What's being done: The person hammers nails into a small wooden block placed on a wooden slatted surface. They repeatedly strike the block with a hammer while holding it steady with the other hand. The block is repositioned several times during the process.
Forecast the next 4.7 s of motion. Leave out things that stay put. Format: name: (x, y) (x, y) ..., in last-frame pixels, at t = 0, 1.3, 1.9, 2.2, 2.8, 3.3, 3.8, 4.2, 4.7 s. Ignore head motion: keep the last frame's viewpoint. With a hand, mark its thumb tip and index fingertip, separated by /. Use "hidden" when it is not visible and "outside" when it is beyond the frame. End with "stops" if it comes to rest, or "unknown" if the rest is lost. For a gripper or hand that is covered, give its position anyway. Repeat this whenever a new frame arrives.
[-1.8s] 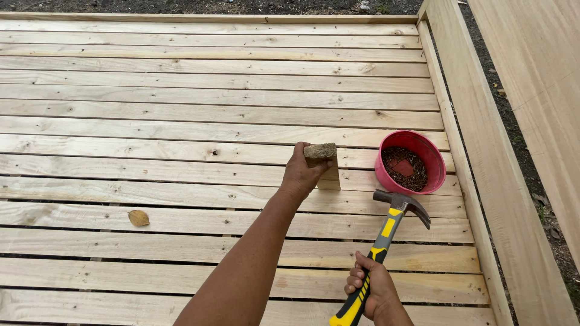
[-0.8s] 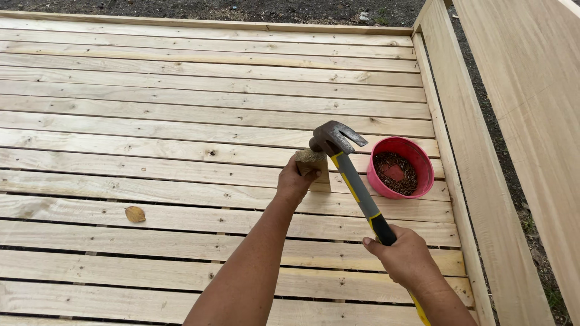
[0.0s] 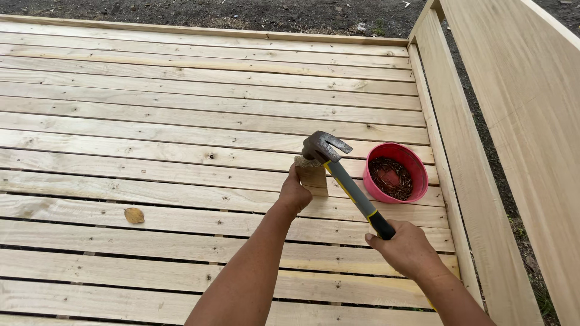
claw hammer with yellow and black handle: (368, 210) (370, 220) (386, 237) (387, 232) (415, 206) (417, 203) (409, 216) (384, 224) (374, 210)
pink plastic tub of nails: (395, 174) (395, 174) (395, 174) (395, 174) (390, 177) (380, 163) (359, 118) stops
left hand: (304, 193)/(299, 161) (307, 201)/(307, 164) (323, 222)/(319, 212) (345, 217)/(336, 194) (367, 210)/(367, 192) (368, 196)/(362, 193) (348, 180)/(349, 149) (347, 169)/(331, 152) (311, 179)/(300, 158)
right hand: (366, 239)/(383, 248) (367, 242)/(384, 251) (377, 263)/(390, 276) (375, 250)/(384, 263) (398, 222)/(407, 233) (401, 219)/(408, 230) (393, 231)/(403, 243) (372, 238)/(381, 251) (361, 231)/(373, 244)

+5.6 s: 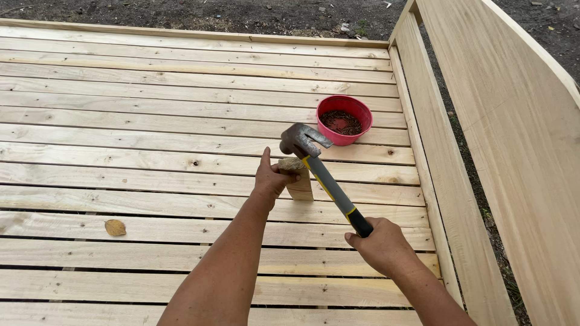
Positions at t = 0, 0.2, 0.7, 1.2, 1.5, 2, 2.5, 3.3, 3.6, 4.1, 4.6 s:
claw hammer with yellow and black handle: (348, 210) (347, 215) (347, 216) (360, 140) (348, 220) (347, 239) (345, 238) (343, 243) (351, 244) (347, 259) (357, 265)
wooden block: (297, 179) (297, 183) (299, 185) (298, 179) (298, 182) (298, 179) (299, 180) (342, 185) (341, 178) (325, 186) (306, 180)
left hand: (300, 179)/(267, 150) (299, 181)/(268, 153) (300, 183)/(268, 153) (299, 181)/(266, 152) (300, 184)/(286, 162) (299, 186)/(293, 170) (303, 189)/(297, 174) (342, 202)/(344, 182) (340, 196)/(340, 180) (328, 197)/(324, 179) (311, 191)/(311, 172)
right hand: (339, 230)/(355, 242) (340, 240)/(357, 252) (348, 243)/(366, 252) (340, 198)/(356, 211) (343, 245)/(358, 256) (340, 253)/(347, 261) (338, 257)/(346, 264) (334, 261)/(343, 267) (345, 270)/(355, 276) (337, 281)/(344, 288) (347, 283)/(353, 293)

